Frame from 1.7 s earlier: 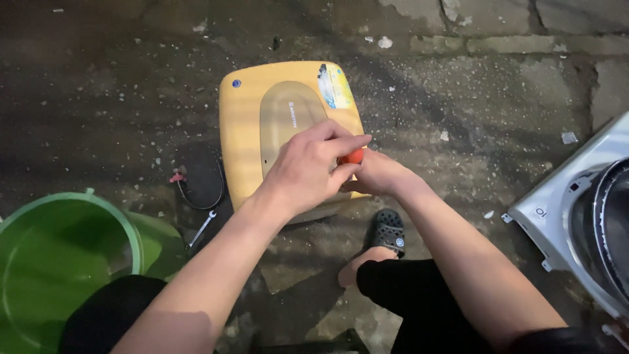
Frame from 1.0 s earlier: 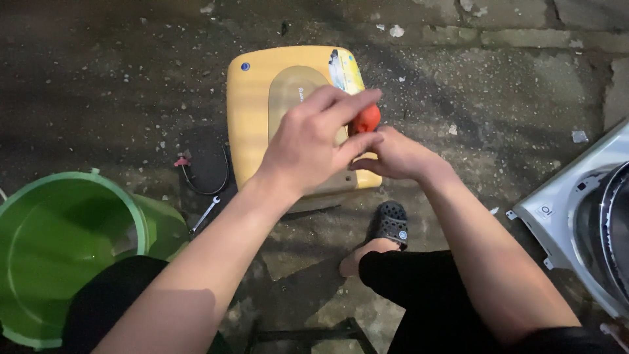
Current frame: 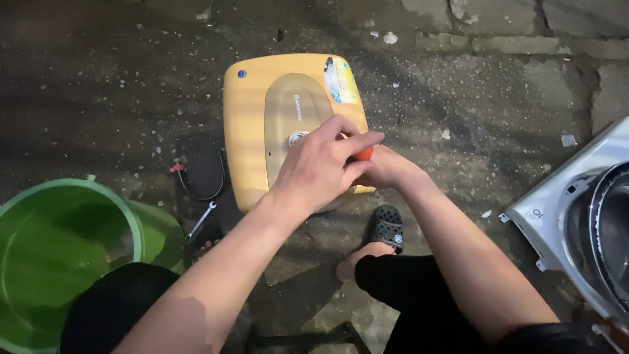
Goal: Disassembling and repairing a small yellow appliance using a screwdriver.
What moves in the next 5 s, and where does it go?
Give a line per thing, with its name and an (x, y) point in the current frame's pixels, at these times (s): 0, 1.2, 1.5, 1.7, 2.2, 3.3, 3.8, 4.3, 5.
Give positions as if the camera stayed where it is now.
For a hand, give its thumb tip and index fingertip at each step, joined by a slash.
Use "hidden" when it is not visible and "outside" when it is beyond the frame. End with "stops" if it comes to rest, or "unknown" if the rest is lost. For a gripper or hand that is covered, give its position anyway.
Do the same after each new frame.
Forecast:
orange and blue screwdriver: (361, 157) (350, 131) (367, 152) (372, 160) (363, 155) (365, 154) (354, 159) (381, 116) (324, 143)
round beige control knob: (298, 140) (298, 140) (298, 140) (298, 140) (298, 140) (298, 140) (301, 142) (304, 143) (275, 99)
left hand: (366, 167)/(377, 139) (372, 134)/(366, 90) (386, 164)/(386, 127) (389, 174)/(387, 138) (380, 161)/(357, 138) (373, 159)/(385, 132) (330, 94)/(321, 83) (307, 160)/(302, 136) (281, 102)/(267, 84)
right hand: (336, 177)/(334, 167) (344, 176)/(345, 167) (348, 176)/(351, 161) (349, 178)/(352, 163) (361, 184)/(362, 171) (351, 184)/(347, 167) (336, 180)/(339, 176) (356, 116)/(369, 131) (308, 151)/(325, 156)

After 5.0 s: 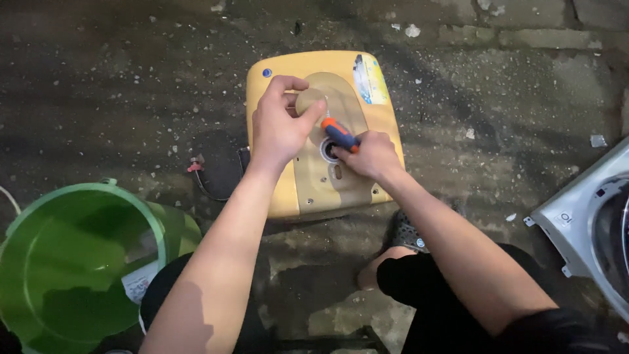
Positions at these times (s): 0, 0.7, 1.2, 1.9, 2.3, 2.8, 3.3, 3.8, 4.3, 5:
orange and blue screwdriver: (353, 147) (345, 145) (347, 149) (389, 120) (382, 128) (366, 130) (364, 146) (360, 154) stops
round beige control knob: (311, 103) (300, 99) (303, 94) (316, 104) (324, 114) (334, 145) (332, 148) stops
left hand: (317, 106)/(302, 87) (313, 98)/(302, 80) (311, 96)/(307, 75) (299, 70)/(331, 101) (341, 109)/(335, 104) (334, 156)/(337, 130) (339, 164)/(332, 139) (327, 158)/(322, 150) (323, 158)/(321, 150) (329, 159)/(330, 164)
right hand: (336, 155)/(353, 160) (337, 150)/(338, 146) (341, 152)/(341, 148) (363, 110)/(363, 121) (347, 119)/(351, 138) (349, 132)/(357, 144) (344, 150)/(353, 144) (343, 163)/(346, 151) stops

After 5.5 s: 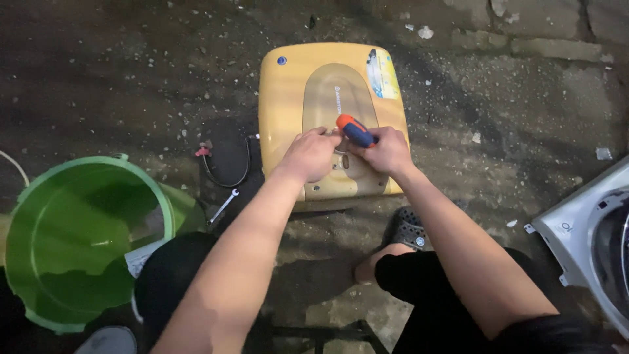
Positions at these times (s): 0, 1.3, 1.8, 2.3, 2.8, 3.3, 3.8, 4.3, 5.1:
orange and blue screwdriver: (370, 144) (423, 119) (438, 167) (425, 162) (421, 165) (417, 154) (435, 147) (441, 152) (459, 153)
left hand: (321, 154)/(339, 148) (332, 168)/(336, 172) (367, 146)/(373, 145) (347, 160)/(350, 154) (326, 174)/(327, 171) (336, 153)/(336, 156) (340, 158)/(343, 154) (308, 179)/(314, 177) (321, 185)/(320, 193)
right hand: (354, 152)/(357, 143) (400, 97)/(393, 124) (421, 143)/(398, 151) (388, 162)/(381, 150) (392, 174)/(396, 161) (394, 161)/(397, 149) (396, 140)/(399, 135) (412, 138)/(407, 138) (425, 142)/(425, 135)

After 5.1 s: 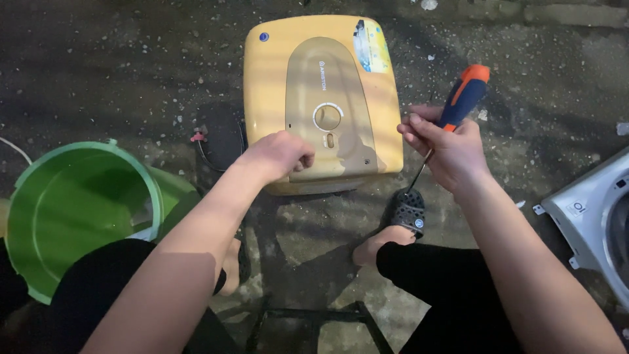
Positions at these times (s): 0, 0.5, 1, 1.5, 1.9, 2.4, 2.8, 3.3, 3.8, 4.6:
orange and blue screwdriver: (447, 128) (430, 130) (440, 133) (415, 138) (397, 152) (390, 151) (393, 149) (392, 153) (383, 156) (391, 151)
left hand: (306, 167)/(305, 174) (299, 168)/(303, 169) (302, 170)/(301, 168) (303, 165)/(301, 161) (302, 166)/(299, 154) stops
right hand: (411, 118)/(412, 110) (393, 124)/(396, 116) (405, 128)/(406, 123) (382, 144)/(385, 134) (377, 162)/(378, 153) (371, 165)/(374, 158) (373, 163)/(377, 159) (372, 164)/(380, 161) (377, 170)/(379, 159) (368, 164)/(375, 161)

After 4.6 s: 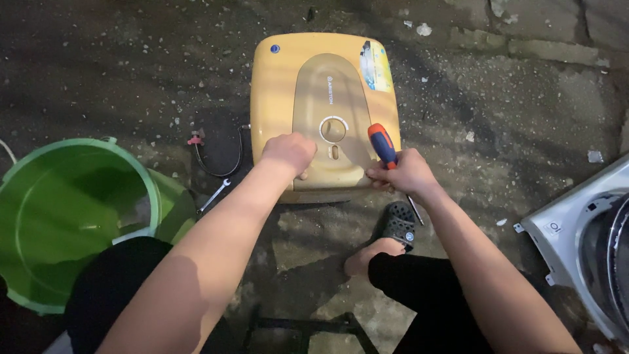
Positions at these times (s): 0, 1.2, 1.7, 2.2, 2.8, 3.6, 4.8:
orange and blue screwdriver: (391, 164) (391, 163) (390, 151) (391, 152) (389, 159) (389, 158) (296, 117)
left hand: (304, 172)/(303, 165) (301, 175)/(301, 168) (299, 182)/(302, 171) (301, 181)/(304, 169) (324, 135)/(336, 128) (345, 134)/(330, 126) (302, 132)/(308, 145)
right hand: (369, 175)/(375, 173) (370, 179)/(388, 177) (375, 178)/(393, 166) (371, 176)/(388, 166) (366, 177)/(385, 172) (367, 177)/(384, 169) (338, 131)/(340, 120)

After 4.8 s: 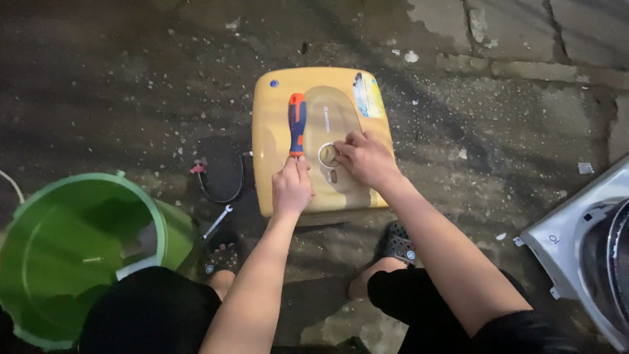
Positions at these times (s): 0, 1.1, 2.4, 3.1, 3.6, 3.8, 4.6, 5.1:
right hand: (336, 157)/(337, 146) (330, 154)/(334, 151) (334, 166)/(335, 150) (333, 162)/(344, 157) (328, 164)/(349, 155) (328, 170)/(335, 147) (315, 152)/(338, 146) (331, 168)/(322, 134)

